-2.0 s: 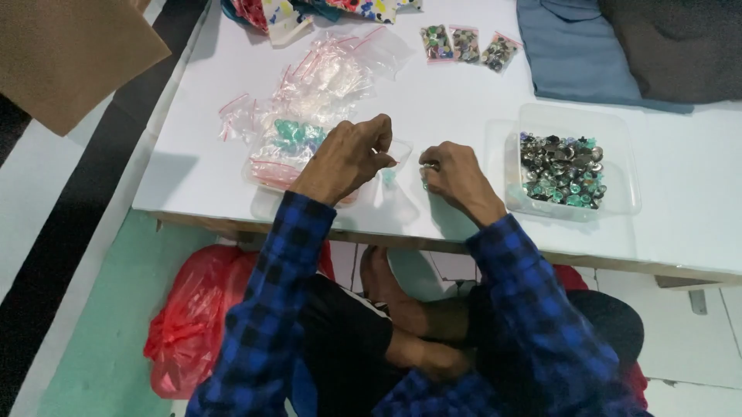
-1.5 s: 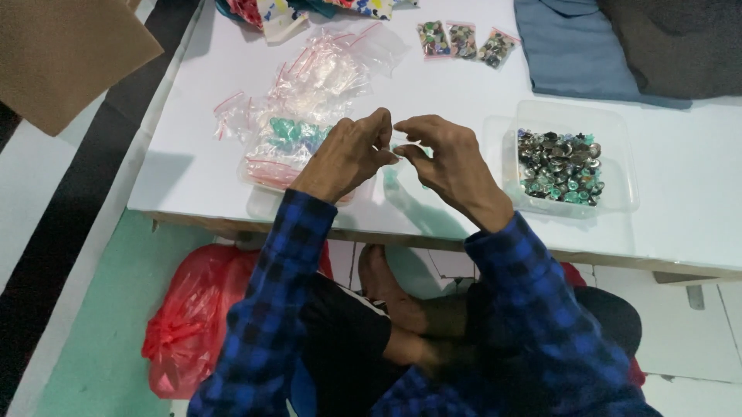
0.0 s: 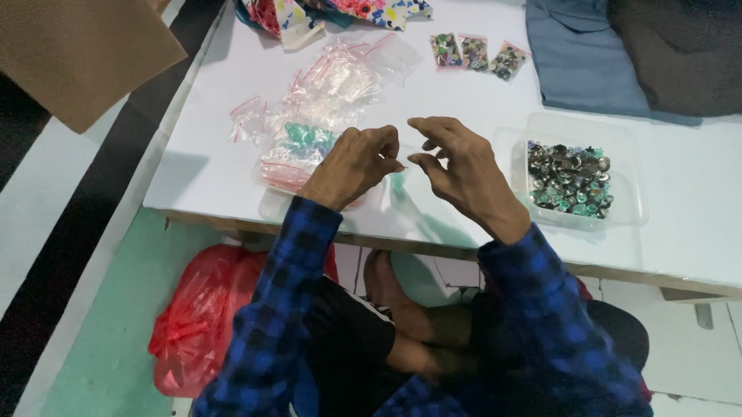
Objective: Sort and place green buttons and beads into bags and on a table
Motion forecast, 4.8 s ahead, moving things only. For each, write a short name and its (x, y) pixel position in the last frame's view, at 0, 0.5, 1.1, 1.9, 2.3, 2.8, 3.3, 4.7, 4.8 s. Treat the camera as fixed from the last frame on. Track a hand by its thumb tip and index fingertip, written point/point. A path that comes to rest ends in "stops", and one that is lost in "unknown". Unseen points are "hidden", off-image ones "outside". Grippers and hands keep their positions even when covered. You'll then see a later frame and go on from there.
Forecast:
small clear zip bag with green buttons: (399, 171) (414, 180) (408, 162) (283, 146) (274, 154) (279, 162) (289, 163) (306, 160) (305, 154)
left hand: (399, 165)/(395, 159) (421, 177)/(410, 114) (385, 162)/(370, 165) (266, 164)/(262, 170) (257, 163)/(228, 150) (271, 170)/(264, 164) (279, 172)/(271, 162) (300, 170)/(283, 161) (298, 170)/(284, 161)
right hand: (412, 156)/(408, 121) (413, 177)/(412, 117) (430, 172)/(430, 149) (287, 117)/(286, 103) (283, 155)/(266, 122) (284, 166)/(268, 131) (288, 166)/(276, 132) (318, 187)/(318, 145) (322, 179)/(321, 139)

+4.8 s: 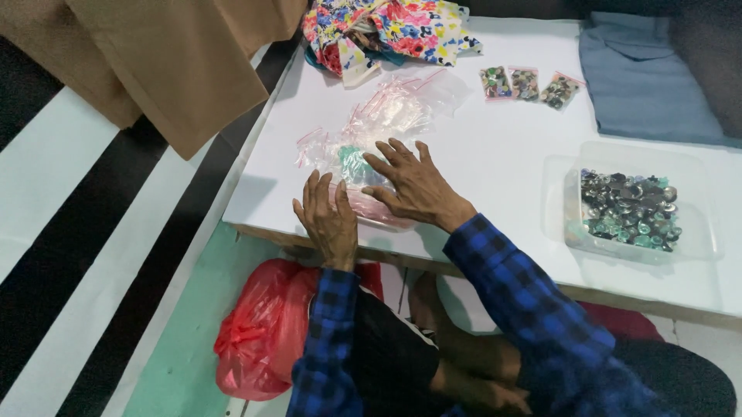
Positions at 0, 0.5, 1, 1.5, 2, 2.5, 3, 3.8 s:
left hand: (343, 183)/(332, 175) (369, 179)/(361, 172) (573, 200)/(582, 190) (576, 191)/(597, 183) (579, 183)/(599, 172) (580, 182)/(601, 169) (582, 188)/(610, 177) (619, 178)/(624, 173)
right hand: (363, 191)/(364, 156) (418, 176)/(418, 165) (623, 163)/(610, 161) (652, 209)/(627, 210) (654, 185)/(627, 180) (638, 190)/(623, 182) (617, 204)/(615, 195) (646, 188)/(635, 184)

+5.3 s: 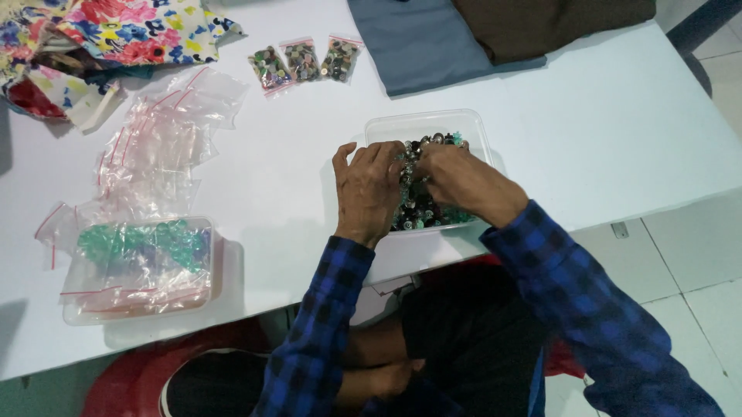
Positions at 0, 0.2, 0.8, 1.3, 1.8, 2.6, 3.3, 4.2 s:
left hand: (399, 161)/(403, 153) (398, 164)/(402, 153) (403, 163)/(405, 158) (404, 165)/(409, 159) (412, 165)/(413, 154) (413, 172)/(416, 164) (401, 159)/(399, 153) (395, 159)/(395, 151)
right hand: (426, 184)/(414, 178) (427, 183)/(421, 172) (427, 181)/(420, 174) (423, 173)/(419, 164) (426, 150)/(422, 159) (423, 165)/(414, 171) (424, 182)/(414, 180) (416, 173)/(416, 169)

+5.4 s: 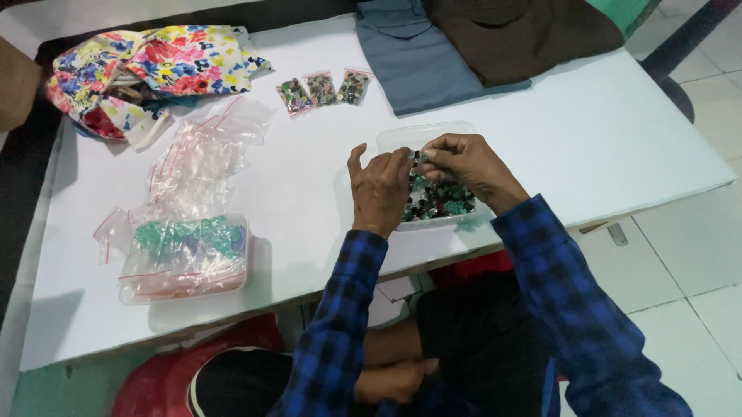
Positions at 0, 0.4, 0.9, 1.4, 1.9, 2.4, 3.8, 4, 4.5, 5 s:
bunch of green buttons: hidden (426, 159) (372, 192) (326, 219) (323, 220) (321, 221) (335, 218) stops
left hand: (409, 163)/(407, 155) (411, 162)/(411, 155) (376, 167)/(381, 161) (325, 226)/(322, 220) (322, 229)/(319, 219) (320, 229)/(316, 219) (323, 221)/(316, 209) (383, 192)/(385, 180) (399, 166)/(409, 156) (406, 169)/(410, 151)
right hand: (425, 154)/(422, 152) (435, 136)/(420, 148) (388, 167)/(382, 158) (333, 226)/(328, 214) (327, 228)/(320, 207) (326, 229)/(316, 212) (424, 194)/(415, 186) (434, 173)/(422, 170) (433, 176)/(431, 173) (434, 163)/(429, 157)

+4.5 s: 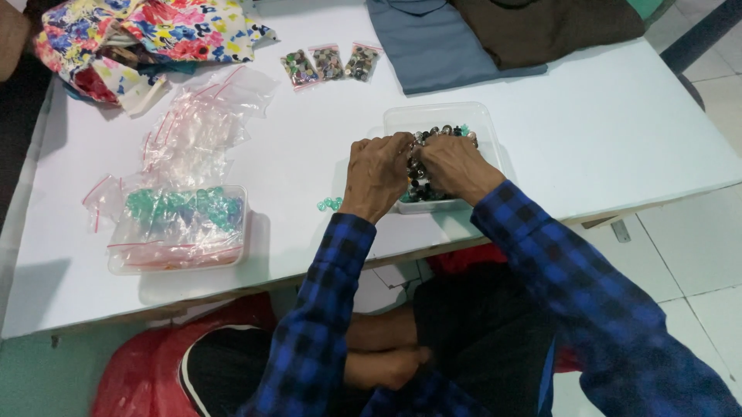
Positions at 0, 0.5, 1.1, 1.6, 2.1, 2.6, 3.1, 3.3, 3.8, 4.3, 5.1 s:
bunch of green buttons: (329, 204) (329, 204) (329, 204) (329, 204) (329, 204) (329, 204) (329, 204) (329, 204) (329, 204) (333, 202) (348, 203)
green button: hidden hidden (429, 149) (429, 151) (437, 138) (405, 167) (370, 199) (360, 214) (346, 216) hidden hidden
green button: hidden hidden hidden hidden (425, 143) (389, 168) (349, 196) (330, 221) (331, 219) hidden hidden
left hand: (402, 155)/(412, 145) (408, 158)/(413, 140) (420, 160)/(421, 154) (418, 159)/(422, 148) (421, 150)/(426, 138) (424, 149)/(427, 133) (349, 196)/(343, 190) (337, 223)/(331, 217) (341, 223)/(325, 209) (339, 222)/(328, 202) (343, 218)/(338, 204)
right hand: (436, 167)/(433, 164) (438, 153)/(433, 147) (430, 153)/(427, 141) (431, 157)/(428, 145) (433, 141)/(429, 139) (435, 139)/(426, 142) (374, 202)/(366, 190) (364, 216)/(359, 209) (350, 217)/(352, 199) (345, 213)/(348, 196) (364, 213)/(365, 193)

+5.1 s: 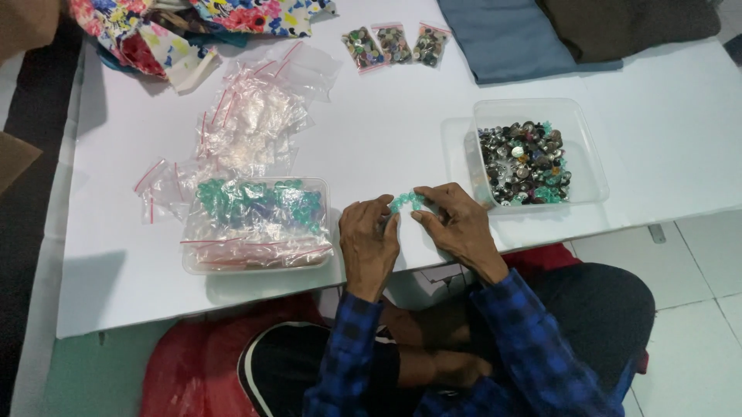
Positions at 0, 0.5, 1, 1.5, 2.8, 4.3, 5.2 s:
left hand: (397, 215)/(391, 200) (403, 214)/(399, 204) (399, 217)/(391, 200) (399, 221)/(389, 202) (397, 214)/(388, 196) (479, 150)/(500, 128) (474, 159)/(498, 148)
right hand: (416, 210)/(417, 189) (417, 214)/(419, 192) (416, 217)/(417, 195) (416, 218)/(417, 196) (411, 209)/(411, 190) (518, 142)/(497, 141) (542, 150)/(523, 154)

